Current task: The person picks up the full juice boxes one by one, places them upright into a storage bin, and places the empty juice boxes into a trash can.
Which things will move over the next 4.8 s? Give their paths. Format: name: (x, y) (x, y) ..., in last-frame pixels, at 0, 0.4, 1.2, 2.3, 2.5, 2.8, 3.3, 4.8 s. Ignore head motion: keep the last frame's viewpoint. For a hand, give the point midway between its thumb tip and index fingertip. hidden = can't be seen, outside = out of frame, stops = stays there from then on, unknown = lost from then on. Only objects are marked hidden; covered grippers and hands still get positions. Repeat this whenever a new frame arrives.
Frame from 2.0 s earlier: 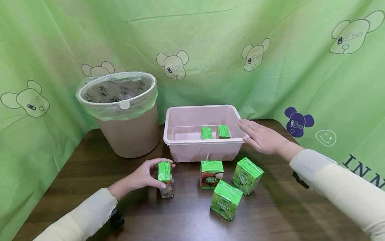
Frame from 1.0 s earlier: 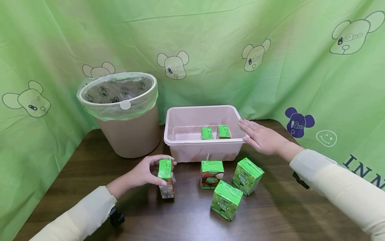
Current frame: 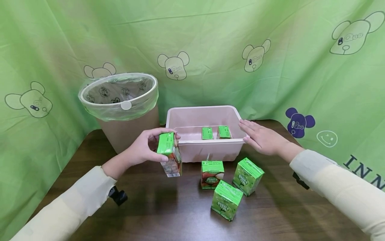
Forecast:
red juice box with green top: (170, 155) (172, 136) (180, 116) (186, 124) (187, 126) (189, 126) (192, 129) (197, 133)
left hand: (183, 145) (186, 126) (193, 105) (200, 115) (202, 118) (203, 120) (206, 125) (209, 133)

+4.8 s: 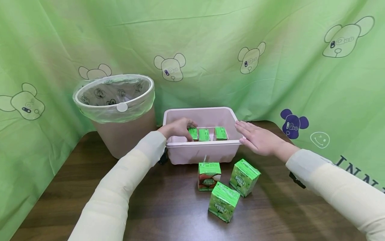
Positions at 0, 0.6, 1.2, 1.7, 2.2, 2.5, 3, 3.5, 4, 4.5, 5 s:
left hand: (205, 134) (205, 132) (206, 128) (206, 123) (203, 116) (197, 115) (181, 111) (156, 104) (127, 105) (119, 107) (115, 108)

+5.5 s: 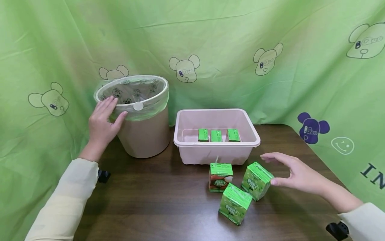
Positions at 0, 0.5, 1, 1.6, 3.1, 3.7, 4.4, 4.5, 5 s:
green grape juice box: (257, 181) (257, 181) (258, 181) (258, 181) (263, 168) (255, 150) (226, 116) (222, 112) (200, 95)
right hand: (275, 168) (268, 171) (265, 172) (263, 175) (271, 161) (263, 144) (236, 110) (231, 106) (209, 89)

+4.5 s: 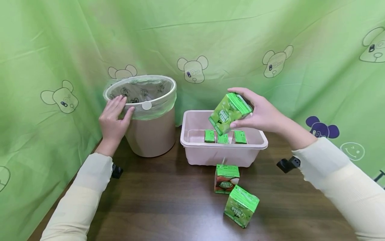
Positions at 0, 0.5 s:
green grape juice box: (230, 114) (208, 96)
right hand: (240, 108) (217, 90)

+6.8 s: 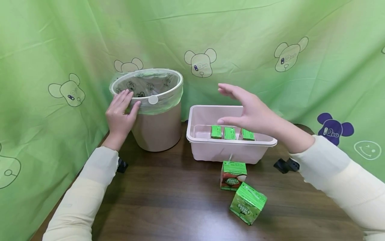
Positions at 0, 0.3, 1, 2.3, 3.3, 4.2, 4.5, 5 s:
red juice box with straw: (233, 175) (233, 175) (233, 175) (234, 177) (234, 176) (234, 169) (232, 165) (225, 152)

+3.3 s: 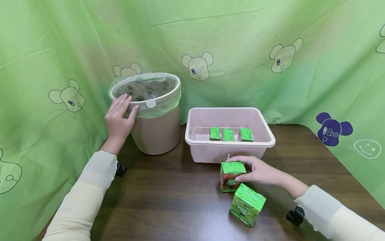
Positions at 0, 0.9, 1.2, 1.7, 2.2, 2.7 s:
red juice box with straw: (233, 177) (231, 170) (229, 165) (222, 152) (209, 131) (192, 103)
right hand: (241, 170) (240, 163) (238, 160) (232, 146) (218, 125) (201, 96)

